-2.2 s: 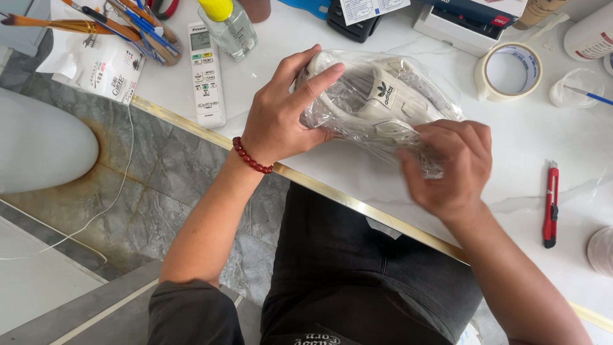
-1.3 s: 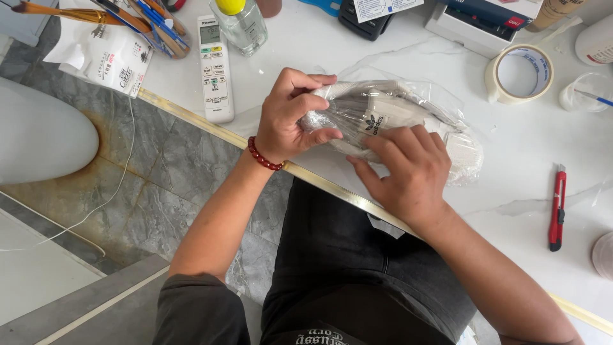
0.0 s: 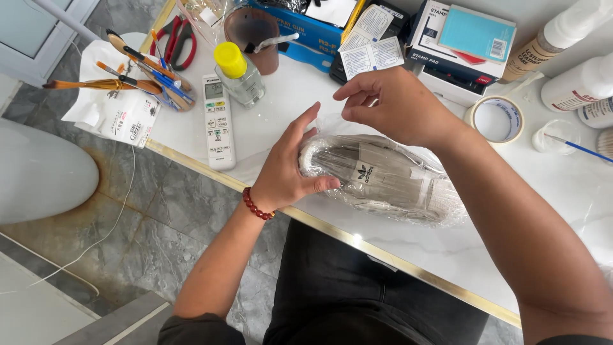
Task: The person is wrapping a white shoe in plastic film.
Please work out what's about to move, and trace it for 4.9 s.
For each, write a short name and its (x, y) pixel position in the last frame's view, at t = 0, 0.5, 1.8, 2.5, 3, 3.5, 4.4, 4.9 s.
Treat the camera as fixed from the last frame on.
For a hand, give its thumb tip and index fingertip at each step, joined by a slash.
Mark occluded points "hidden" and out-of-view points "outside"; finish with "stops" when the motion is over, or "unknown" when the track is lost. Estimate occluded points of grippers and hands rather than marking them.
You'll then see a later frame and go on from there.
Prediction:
white sneaker wrapped in plastic film: (383, 178) (381, 183) (372, 207) (369, 213) (368, 212) (370, 210) (372, 213) (376, 209)
left hand: (338, 189)/(314, 104) (333, 184)/(313, 150) (326, 231)/(302, 133) (320, 232)/(318, 154) (319, 239)/(323, 167) (321, 242)/(330, 183) (316, 244)/(336, 180) (319, 231)/(338, 166)
right hand: (349, 112)/(343, 99) (377, 111)/(379, 105) (338, 163)/(337, 161) (341, 182)/(333, 164) (346, 184)/(353, 177) (347, 180)/(356, 177) (423, 242)/(441, 184) (420, 207)/(427, 187)

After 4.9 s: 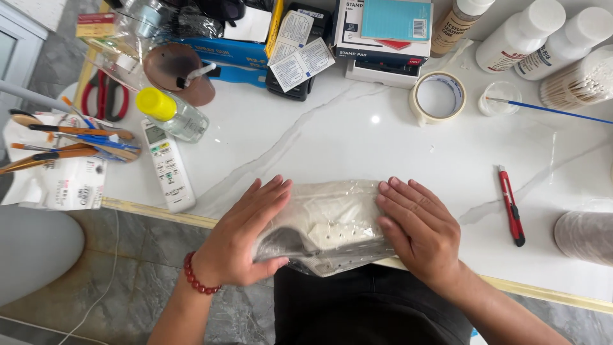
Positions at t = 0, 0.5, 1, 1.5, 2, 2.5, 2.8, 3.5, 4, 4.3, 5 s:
white sneaker wrapped in plastic film: (335, 226) (331, 194) (341, 202) (338, 200) (340, 203) (334, 194) (338, 195) (329, 196) (328, 191) (368, 234) (399, 313)
left hand: (287, 258)/(286, 193) (281, 193)/(289, 146) (306, 241)/(262, 188) (253, 187)/(265, 179) (250, 195)/(263, 184) (247, 189)/(255, 175) (250, 189)/(257, 174) (242, 188)/(255, 171) (236, 190)/(249, 172) (227, 213)/(248, 187) outside/(237, 321)
right hand: (378, 213)/(380, 193) (372, 171)/(367, 148) (344, 235)/(353, 183) (340, 235)/(357, 173) (408, 203)/(417, 149) (389, 237)/(419, 186) (413, 215)/(433, 172) (410, 179)/(391, 165) (494, 196)/(442, 160) (520, 305)/(489, 220) (533, 303)/(518, 255)

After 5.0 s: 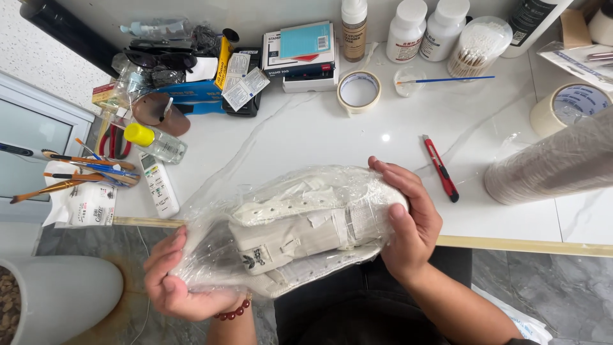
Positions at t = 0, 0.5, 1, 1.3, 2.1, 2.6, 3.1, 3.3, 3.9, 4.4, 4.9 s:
white sneaker wrapped in plastic film: (292, 232) (290, 250) (286, 259) (279, 257) (297, 196) (299, 195) (295, 198) (299, 199) (291, 202) (293, 199) (293, 204)
left hand: (166, 283)/(178, 253) (156, 313)/(165, 280) (146, 331)/(164, 297) (141, 311)/(157, 281) (210, 195)/(215, 185) (220, 183)/(226, 177) (223, 183)/(229, 179) (225, 184)/(230, 179) (218, 189)/(225, 177) stops
right hand: (394, 208)/(384, 176) (355, 236)/(376, 181) (392, 230)/(388, 185) (411, 238)/(377, 202) (363, 194)/(356, 168) (345, 242)/(338, 198) (355, 243)/(344, 195) (365, 244)/(358, 204) (370, 222)/(371, 205) (365, 212)/(365, 198) (378, 211)/(381, 195)

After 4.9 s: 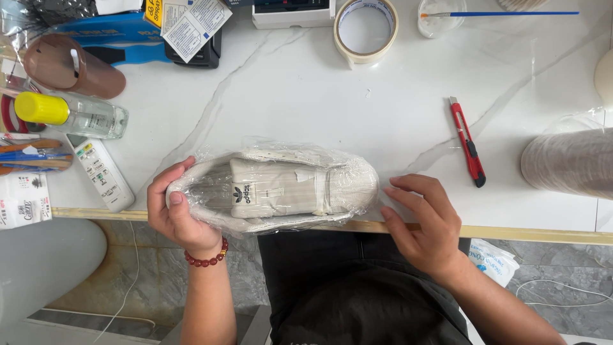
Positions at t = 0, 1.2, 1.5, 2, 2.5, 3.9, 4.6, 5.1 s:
white sneaker wrapped in plastic film: (276, 189) (266, 214) (266, 214) (263, 219) (273, 208) stops
roll of clear plastic film: (573, 163) (549, 306) (485, 263) (530, 293) (489, 268) (513, 170) outside (544, 180)
left hand: (177, 192)/(182, 170) (449, 337)/(460, 257) (397, 284)/(402, 281) (216, 209)/(210, 188) (433, 231)/(439, 220) (354, 128)/(358, 133) (377, 156)/(353, 140) (365, 219)/(366, 211)
right hand: (383, 205)/(388, 188) outside/(521, 244) (482, 306)/(467, 223) (506, 322)/(502, 226) (526, 275)/(491, 197) (526, 134)/(484, 108) (559, 220)/outside (523, 153)/(586, 94)

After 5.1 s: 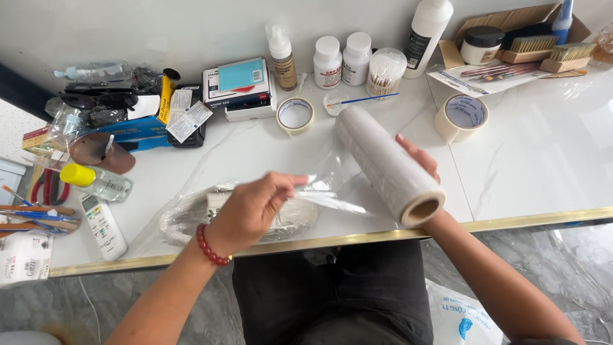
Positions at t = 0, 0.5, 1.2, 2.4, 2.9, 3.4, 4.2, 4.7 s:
roll of clear plastic film: (388, 166) (372, 182) (372, 182) (437, 208) (425, 201) (427, 187) (439, 176) (426, 198)
red utility knife: (295, 196) (295, 196) (469, 131) hidden hidden hidden hidden hidden
left hand: (287, 189)/(287, 184) (305, 235)/(309, 225) (308, 237)/(303, 230) (382, 175)/(400, 168) (389, 177)/(403, 168) (366, 173)/(373, 176) (253, 150)/(256, 147) (326, 163)/(337, 167)
right hand: (385, 163)/(406, 130) (404, 184)/(392, 169) (476, 140)/(480, 135) (433, 235)/(442, 132) (449, 220)/(437, 129) (455, 201)/(449, 121) (445, 190)/(495, 96) (436, 199)/(497, 78)

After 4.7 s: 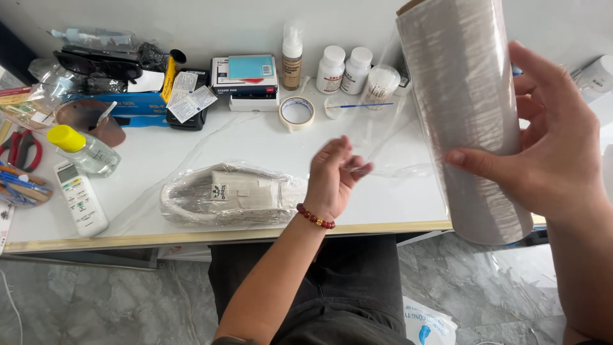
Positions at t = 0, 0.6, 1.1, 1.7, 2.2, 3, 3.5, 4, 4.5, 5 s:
roll of clear plastic film: (466, 115) (435, 160) (437, 162) (485, 159) (507, 154) (526, 121) (491, 106) (459, 104) stops
left hand: (337, 138)/(345, 144) (335, 122)/(323, 126) (345, 117)/(333, 118) (332, 127)/(321, 127) (327, 123)/(316, 121) (321, 114)/(310, 116) (309, 110)/(298, 114) (314, 105)/(303, 111) stops
right hand: (451, 150)/(510, 46) (431, 153)/(443, 131) (431, 159)/(438, 141) (449, 165)/(454, 135) (439, 169)/(440, 144) (461, 145)/(462, 125) (467, 139)/(472, 126) (370, 244)/(366, 224) (282, 220)/(270, 164) (282, 215)/(268, 161)

